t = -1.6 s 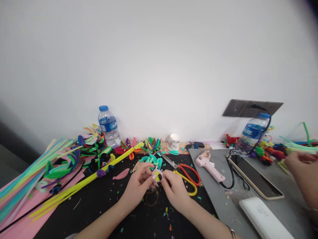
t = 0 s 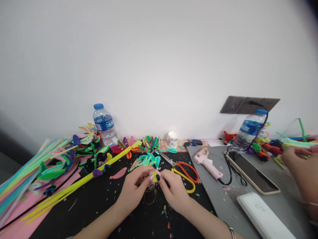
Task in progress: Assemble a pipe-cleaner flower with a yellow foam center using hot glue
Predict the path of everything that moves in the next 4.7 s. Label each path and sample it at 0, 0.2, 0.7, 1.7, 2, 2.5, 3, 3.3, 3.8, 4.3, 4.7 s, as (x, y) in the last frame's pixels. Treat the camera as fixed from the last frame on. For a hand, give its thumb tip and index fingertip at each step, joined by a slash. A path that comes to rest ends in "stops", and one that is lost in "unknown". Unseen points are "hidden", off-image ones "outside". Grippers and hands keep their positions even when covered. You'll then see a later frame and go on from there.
left hand: (153, 176)/(155, 172) (153, 176)/(156, 172) (153, 177)/(157, 173) (154, 178)/(155, 178) (153, 178)/(153, 177) (154, 178)/(153, 174) (150, 174)/(149, 166) (145, 168)/(141, 171) (143, 164)/(135, 163) (142, 162)/(142, 162) (148, 169)/(141, 175)
right hand: (159, 177)/(161, 187) (159, 177)/(161, 188) (159, 178)/(161, 188) (160, 178)/(159, 182) (160, 178)/(156, 177) (159, 178)/(156, 178) (161, 176)/(157, 175) stops

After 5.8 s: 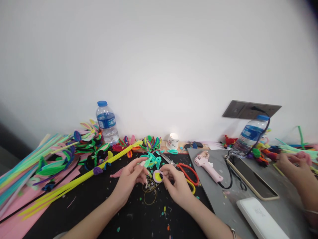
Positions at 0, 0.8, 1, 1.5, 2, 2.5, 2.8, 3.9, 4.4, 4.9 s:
left hand: (145, 163)/(147, 160) (144, 162)/(141, 164) (142, 164)/(139, 166) (139, 168)/(136, 168) (140, 167)/(140, 164) (144, 162)/(144, 159) (142, 161)/(140, 161) (140, 164)/(140, 162) (146, 163)/(145, 161) (147, 164)/(146, 163)

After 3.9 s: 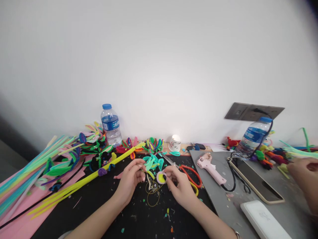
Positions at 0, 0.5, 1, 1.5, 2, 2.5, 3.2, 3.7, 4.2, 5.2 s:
pale pink pipe-cleaner flower with yellow center: (161, 177) (161, 177) (161, 177) (162, 177) (161, 177) (161, 177) (161, 178) (158, 182) (159, 181) (163, 204)
left hand: (143, 165)/(144, 164) (149, 164)/(148, 162) (150, 166)/(149, 164) (152, 167)/(150, 166) (151, 167)/(151, 166) (151, 167)/(150, 167) (157, 175)/(154, 167) (159, 178)/(156, 174) (159, 178)/(156, 174) (165, 198)/(165, 174)

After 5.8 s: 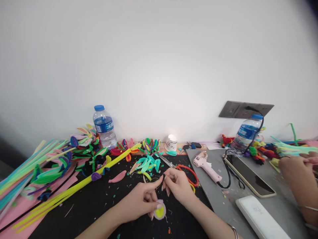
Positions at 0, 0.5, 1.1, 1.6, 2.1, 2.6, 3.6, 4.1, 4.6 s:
pale pink pipe-cleaner flower with yellow center: (160, 210) (159, 211) (159, 203) (159, 203) (160, 211) (160, 213) (159, 202) (158, 199) (158, 197)
left hand: (162, 206)/(164, 179) (162, 207)/(164, 179) (161, 198)/(161, 174) (161, 198)/(161, 172) (163, 206)/(163, 177) (162, 209)/(164, 179) (161, 196)/(160, 171) (160, 193)/(158, 168) (159, 190)/(157, 167)
right hand: (163, 177)/(165, 182) (163, 179)/(166, 183) (164, 177)/(165, 182) (163, 173)/(162, 173) (162, 174)/(163, 178) (163, 178)/(163, 180) (166, 171)/(163, 169) (165, 170)/(164, 173) (168, 174)/(164, 170)

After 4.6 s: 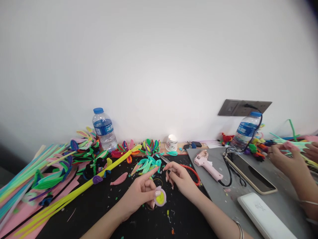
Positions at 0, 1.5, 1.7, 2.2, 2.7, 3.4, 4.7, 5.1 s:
pale pink pipe-cleaner flower with yellow center: (160, 198) (156, 184) (155, 182) (155, 182) (155, 183) (156, 184) stops
pink hot glue gun: (208, 165) (208, 165) (201, 160) (199, 152) (178, 166) (177, 170) stops
left hand: (161, 191)/(158, 167) (157, 180)/(152, 178) (155, 177)/(150, 175) (156, 178)/(150, 175) (154, 178)/(150, 175) (155, 180)/(151, 177) (156, 182)/(153, 178) (156, 183)/(153, 179)
right hand: (169, 174)/(165, 171) (192, 160)/(189, 157) (206, 165)/(208, 160) (203, 159)/(204, 154) (180, 171)/(178, 173) (178, 176)/(176, 181) (176, 177)/(177, 181) (176, 176)/(177, 183)

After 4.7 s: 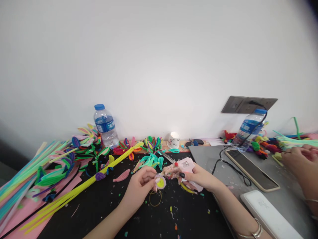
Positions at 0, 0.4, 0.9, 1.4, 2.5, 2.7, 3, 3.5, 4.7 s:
pink hot glue gun: (183, 169) (184, 169) (184, 167) (197, 152) (211, 160) stops
left hand: (159, 179)/(156, 175) (160, 180)/(156, 176) (158, 177)/(156, 174) (157, 175)/(155, 173) (158, 176)/(157, 175) (160, 178)/(158, 177) (160, 178)/(158, 178) (161, 179)/(160, 178) (160, 186)/(162, 177)
right hand: (180, 174)/(180, 179) (180, 173)/(180, 180) (180, 172)/(180, 177) (190, 157)/(194, 162) (182, 163)/(180, 159) (163, 181)/(166, 188) (163, 179)/(169, 189) (165, 178)/(171, 188) (166, 177)/(172, 187)

